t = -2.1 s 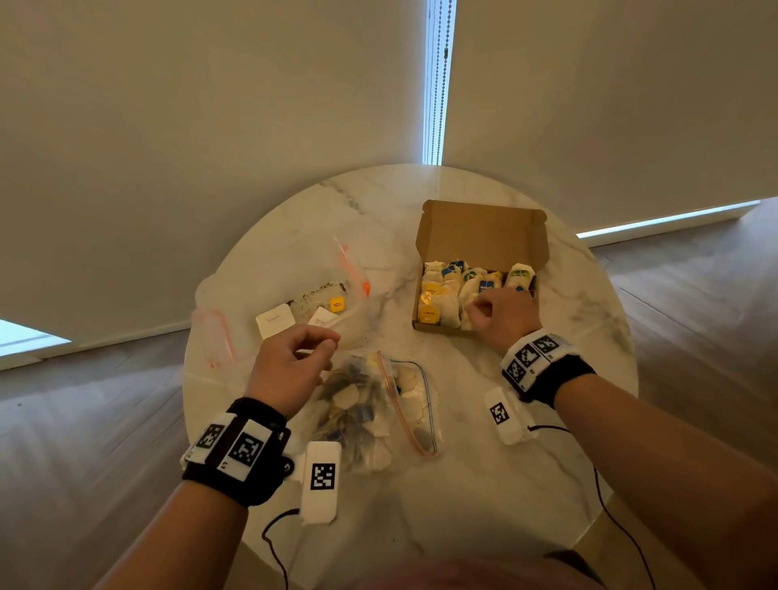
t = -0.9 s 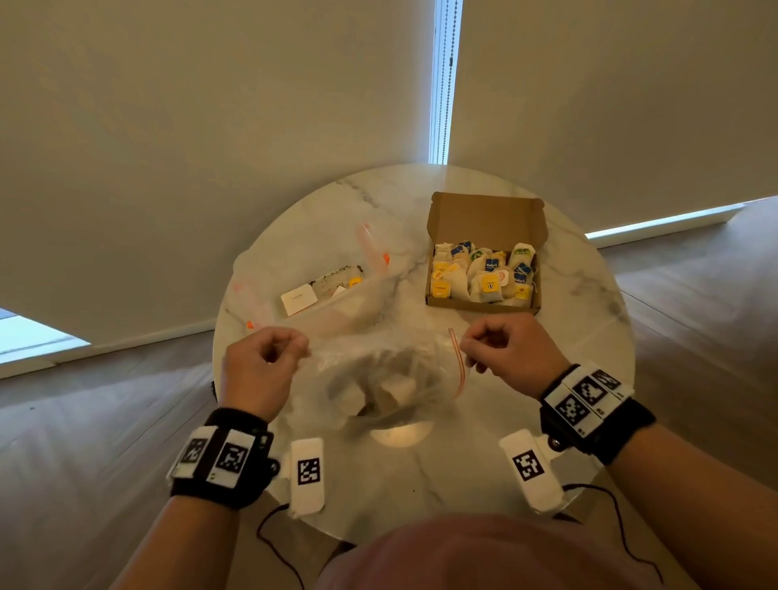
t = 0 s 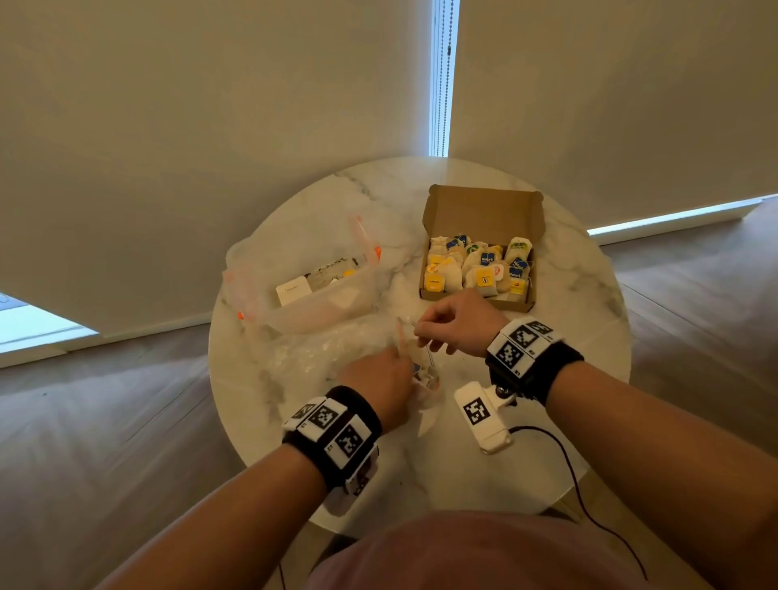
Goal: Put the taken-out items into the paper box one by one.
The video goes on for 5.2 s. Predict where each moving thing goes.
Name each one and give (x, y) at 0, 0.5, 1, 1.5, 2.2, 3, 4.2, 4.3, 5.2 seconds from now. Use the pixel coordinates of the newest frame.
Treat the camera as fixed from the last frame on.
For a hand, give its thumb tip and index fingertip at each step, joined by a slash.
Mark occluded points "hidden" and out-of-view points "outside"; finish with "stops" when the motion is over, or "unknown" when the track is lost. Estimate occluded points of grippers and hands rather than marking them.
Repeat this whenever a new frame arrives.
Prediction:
clear zip bag of tea bags: (346, 362) (358, 365) (349, 367) (351, 364) (382, 373) (406, 380) stops
bunch of tea bags: hidden hidden hidden (410, 365) (426, 320) (414, 287) (399, 293) stops
left hand: (418, 379)/(406, 362) (399, 385)/(388, 392) (390, 384)/(387, 390) (388, 381)/(382, 390) (398, 378)/(395, 365) (413, 318)/(425, 318) (405, 289)/(419, 275) (399, 284)/(414, 270) (392, 283)/(414, 279)
right hand: (418, 329)/(418, 334) (419, 384)/(399, 366) (397, 379)/(383, 368) (419, 385)/(410, 371) (425, 329)/(412, 310) (416, 292)/(409, 267) (397, 325)/(394, 276) (401, 322)/(394, 263) (420, 305)/(428, 298)

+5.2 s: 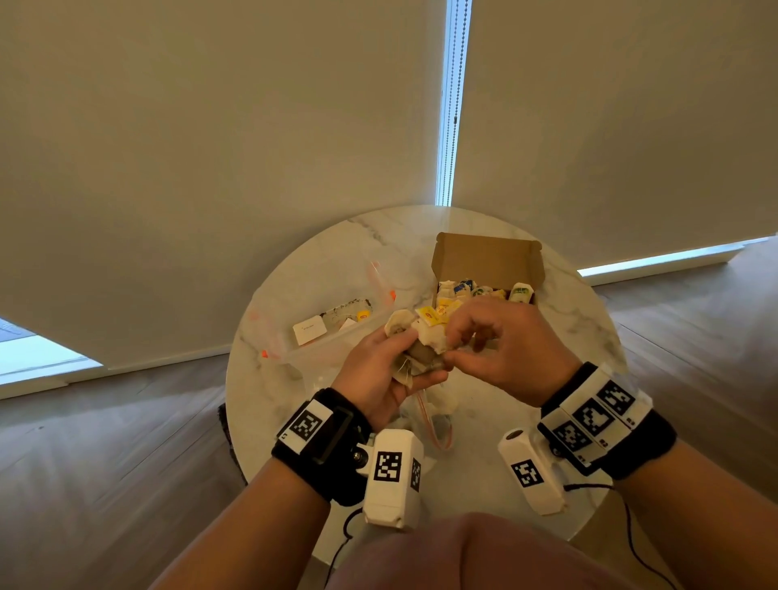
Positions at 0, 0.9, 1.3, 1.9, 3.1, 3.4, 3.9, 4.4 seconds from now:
bunch of tea bags: (418, 342) (414, 342) (411, 344) (419, 350) (414, 348) (412, 353) (416, 365) (419, 366)
tea bag with yellow tag: hidden hidden hidden hidden (440, 345) (437, 350) (418, 347) (421, 346)
left hand: (415, 330)/(434, 326) (428, 336)/(433, 330) (425, 341)/(431, 332) (434, 351)/(438, 350) (431, 342)/(438, 342) (417, 327)/(435, 337) (380, 299)/(454, 343) (386, 299)/(455, 353)
right hand: (443, 352)/(449, 345) (463, 337)/(436, 315) (453, 331)/(444, 329) (440, 313)/(436, 308) (431, 351)/(432, 335) (436, 350)/(443, 345) (411, 350)/(395, 326) (408, 347)/(402, 327)

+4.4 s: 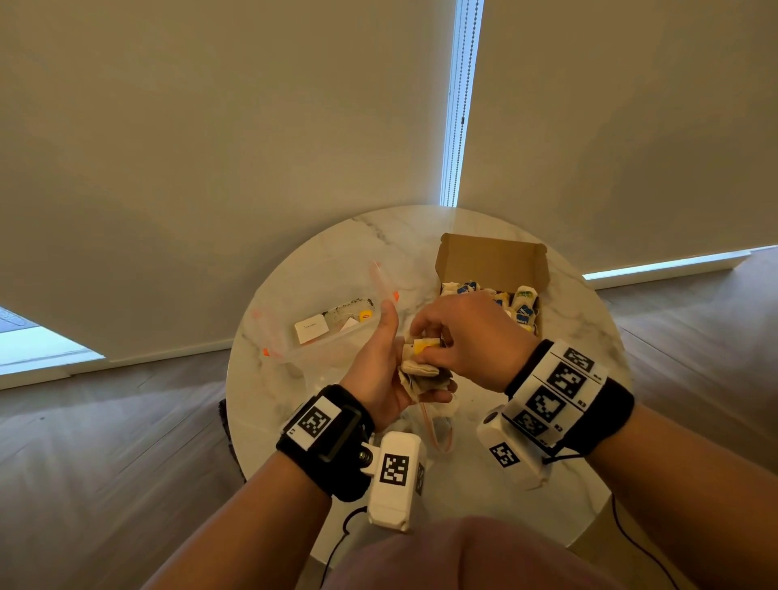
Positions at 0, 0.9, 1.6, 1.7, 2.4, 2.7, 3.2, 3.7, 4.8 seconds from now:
bunch of tea bags: (422, 370) (393, 334) (400, 317) (399, 318) (404, 322) (405, 341) (407, 337) (403, 332) (395, 325)
tea bag with yellow tag: (424, 349) (478, 284) (470, 313) (470, 314) hidden hidden hidden hidden hidden
left hand: (390, 301)/(458, 358) (377, 296)/(416, 322) (388, 282)/(420, 308) (387, 282)/(418, 308) (383, 291)/(420, 304) (393, 313)/(422, 319) (403, 318)/(423, 324) (409, 322)/(421, 323) (397, 311)/(414, 315)
right hand: (411, 350)/(405, 330) (485, 276)/(488, 270) (478, 315)/(473, 309) (479, 314)/(475, 307) (405, 309)/(406, 298) (409, 334)/(403, 319) (425, 325)/(420, 317) (442, 312)/(433, 309) (458, 326)/(450, 303)

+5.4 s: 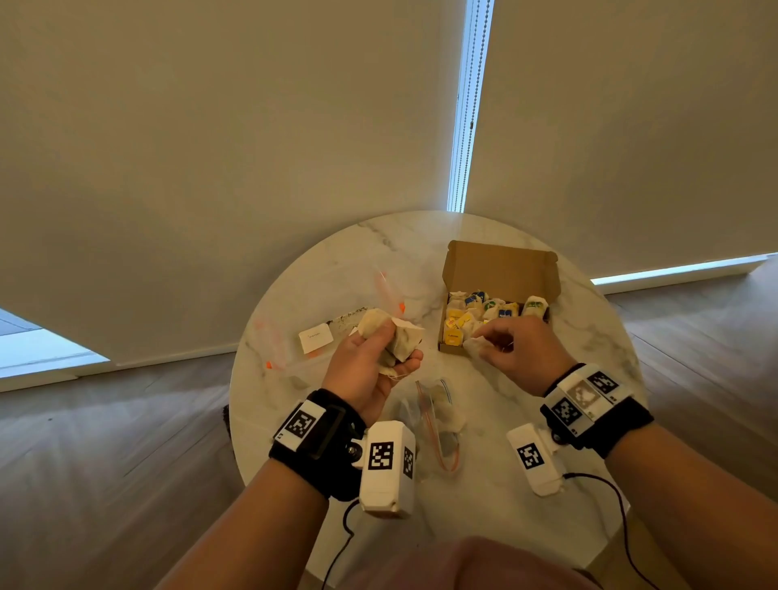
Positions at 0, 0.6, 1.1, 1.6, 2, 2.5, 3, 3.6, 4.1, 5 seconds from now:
bunch of tea bags: (389, 337) (393, 338) (371, 328) (392, 329) (389, 331) (390, 324) (384, 317) (382, 291) (378, 284) (389, 333)
tea bag with blue tag: (475, 346) (437, 359) (442, 334) (440, 343) (436, 346) (434, 342) (433, 330) (431, 301) (430, 291) (435, 345)
left hand: (389, 322)/(407, 325) (404, 334)/(417, 332) (380, 323)/(399, 328) (423, 328)/(428, 327) (417, 332)/(424, 330) (418, 322)/(422, 323) (415, 312)/(417, 313) (414, 285)/(415, 287) (411, 276)/(413, 279) (421, 331)/(426, 334)
right hand: (474, 345)/(471, 344) (429, 354)/(423, 352) (454, 323)/(446, 326) (444, 328)/(437, 335) (462, 301)/(456, 299) (438, 305)/(434, 307) (432, 342)/(432, 327) (430, 369)/(418, 366) (432, 372)/(420, 365) (448, 295)/(445, 291)

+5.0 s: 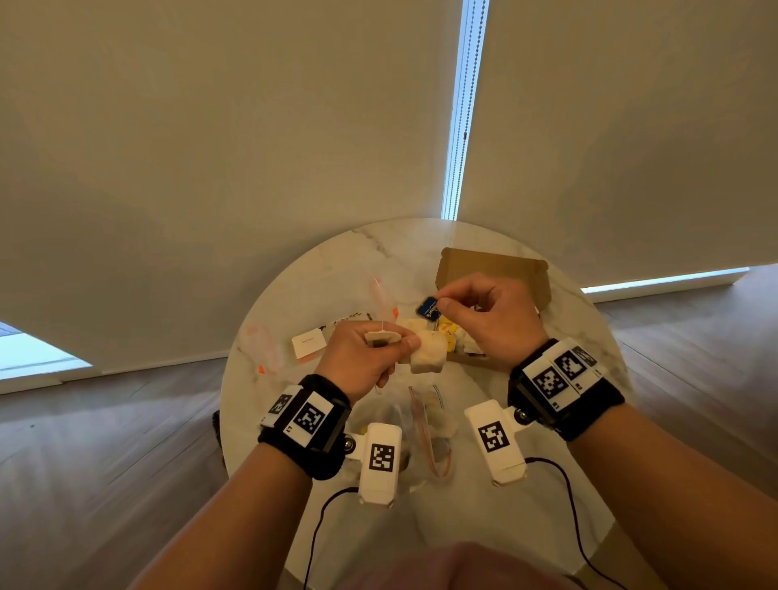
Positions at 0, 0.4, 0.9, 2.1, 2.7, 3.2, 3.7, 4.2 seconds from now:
bunch of tea bags: (383, 337) (381, 330) (387, 319) (373, 312) (369, 318) (374, 322) hidden hidden
tea bag with blue tag: (428, 349) (427, 340) (440, 334) (494, 315) (495, 334) hidden hidden hidden
tea bag with blue tag: hidden hidden hidden hidden hidden (376, 316) (413, 351) (419, 323)
left hand: (414, 336)/(419, 339) (410, 327)/(415, 328) (398, 322)/(395, 302) (394, 313)/(404, 312) (388, 319)/(398, 319) (370, 317)/(403, 318) (392, 333)/(396, 336) (400, 308)/(402, 307)
right hand: (441, 300)/(438, 296) (434, 335)/(430, 312) (449, 330)/(445, 328) (506, 305)/(505, 302) (492, 330)/(495, 334) (449, 308)/(449, 306) (406, 328)/(400, 326) (412, 367)/(406, 339)

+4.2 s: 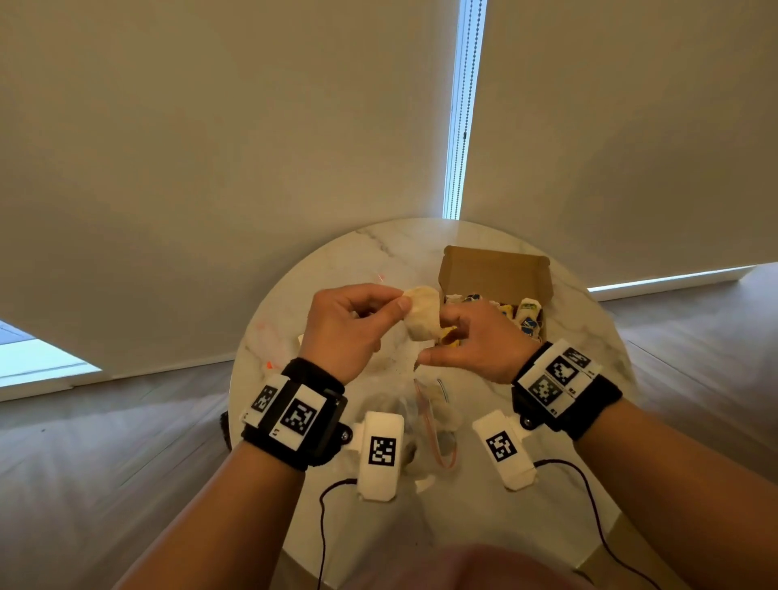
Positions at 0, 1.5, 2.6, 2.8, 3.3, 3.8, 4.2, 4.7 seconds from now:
tea bag with blue tag: (422, 313) (431, 328) (421, 316) (431, 314) (505, 287) hidden hidden hidden
tea bag with yellow tag: hidden hidden hidden hidden hidden (378, 327) (379, 318) (391, 318)
left hand: (403, 298)/(405, 296) (414, 313)/(415, 312) (418, 297)/(419, 294) (413, 299)/(428, 293) (388, 302)/(399, 304) (383, 335)/(394, 313) (383, 319)/(381, 303) (395, 321)/(399, 305)
right hand: (416, 355)/(409, 329) (421, 277)/(418, 271) (423, 306)/(418, 302) (431, 302)/(425, 301) (515, 278)/(507, 280) (485, 316)/(484, 325) (487, 338)/(477, 335) (398, 320)/(402, 319)

